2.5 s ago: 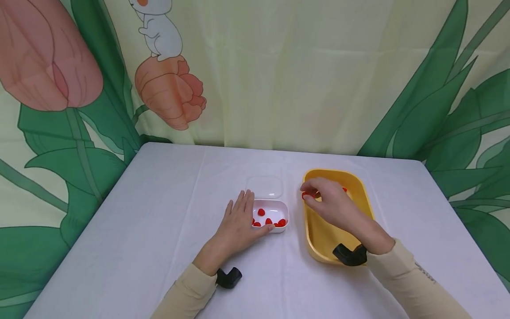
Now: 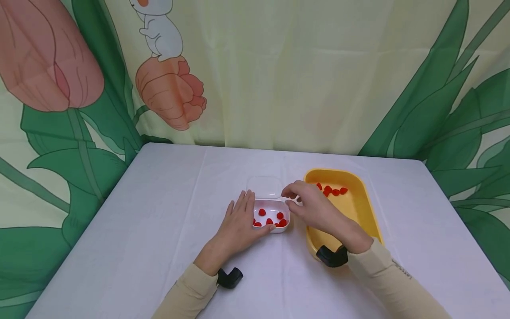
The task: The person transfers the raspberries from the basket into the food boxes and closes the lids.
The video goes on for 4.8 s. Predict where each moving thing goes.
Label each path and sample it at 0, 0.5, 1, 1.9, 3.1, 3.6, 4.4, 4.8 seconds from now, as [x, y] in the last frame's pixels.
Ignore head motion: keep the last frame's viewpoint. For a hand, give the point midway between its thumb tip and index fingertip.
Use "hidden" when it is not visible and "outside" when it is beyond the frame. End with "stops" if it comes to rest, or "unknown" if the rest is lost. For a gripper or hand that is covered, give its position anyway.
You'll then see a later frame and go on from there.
red raspberry: [335, 191] [335, 191] [335, 191] [335, 191] [336, 192] [332, 199] [328, 200] [324, 197]
right hand: [286, 202] [306, 190] [324, 190] [333, 192] [336, 197] [337, 199] [333, 198] [328, 197]

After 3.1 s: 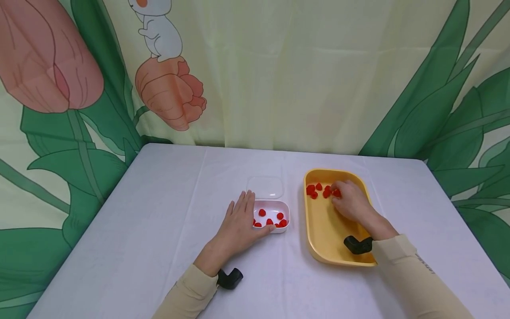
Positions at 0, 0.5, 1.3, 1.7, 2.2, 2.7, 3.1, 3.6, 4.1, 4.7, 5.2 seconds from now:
red raspberry: [336, 192] [333, 199] [329, 200] [324, 197] [317, 196] [306, 194] [296, 196] [284, 201] [275, 206] [275, 217] [275, 217]
right hand: [336, 197] [337, 199] [333, 198] [329, 197] [320, 195] [310, 196] [299, 198] [286, 203] [277, 208] [284, 204] [301, 194]

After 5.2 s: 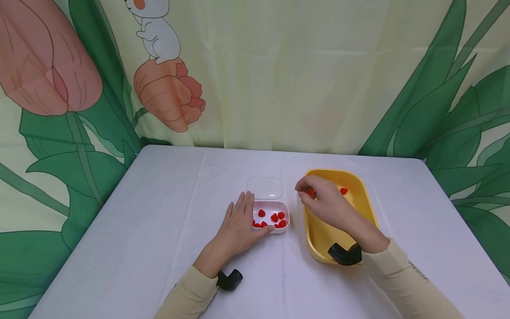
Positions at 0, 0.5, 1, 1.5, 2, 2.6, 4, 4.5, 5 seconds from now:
red raspberry: [343, 191] [343, 191] [343, 191] [343, 191] [343, 191] hidden [329, 199] [323, 196] [312, 196]
right hand: [300, 194] [312, 192] [324, 189] [334, 189] [339, 191] [335, 193] [334, 198] [327, 194] [316, 194]

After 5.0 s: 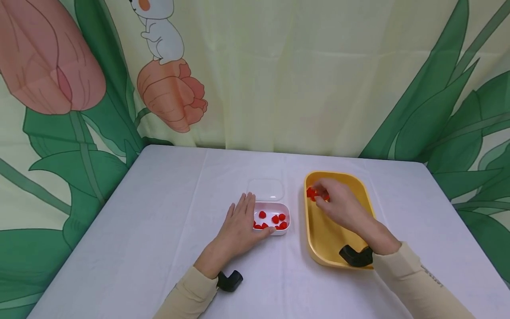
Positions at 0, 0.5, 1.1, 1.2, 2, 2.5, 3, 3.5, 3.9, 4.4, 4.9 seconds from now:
red raspberry: [314, 198] [301, 198] [288, 203] [285, 204] [269, 222] stops
right hand: [318, 196] [305, 198] [290, 204] [288, 205] [282, 213] [293, 202] [306, 195] [315, 195] [317, 198] stops

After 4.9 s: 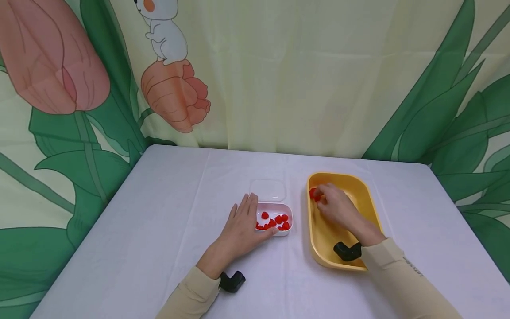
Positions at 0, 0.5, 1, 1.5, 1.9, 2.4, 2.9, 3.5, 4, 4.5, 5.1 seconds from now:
red raspberry: hidden [315, 201] [314, 204] [313, 205] [313, 202] [315, 199] [310, 196] [294, 201] [282, 208] [279, 225] [279, 225]
right hand: [319, 202] [319, 203] [316, 203] [315, 204] [316, 202] [316, 199] [311, 197] [295, 202] [283, 209] [282, 212] [290, 204]

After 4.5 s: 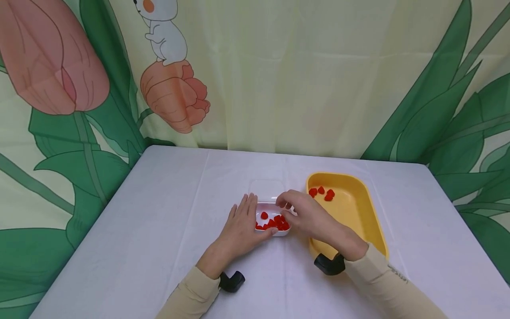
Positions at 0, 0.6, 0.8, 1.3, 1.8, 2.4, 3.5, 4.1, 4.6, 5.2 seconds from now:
right hand: [281, 212] [289, 204] [295, 200] [308, 193] [319, 191] [326, 191] [331, 195] [330, 197] stops

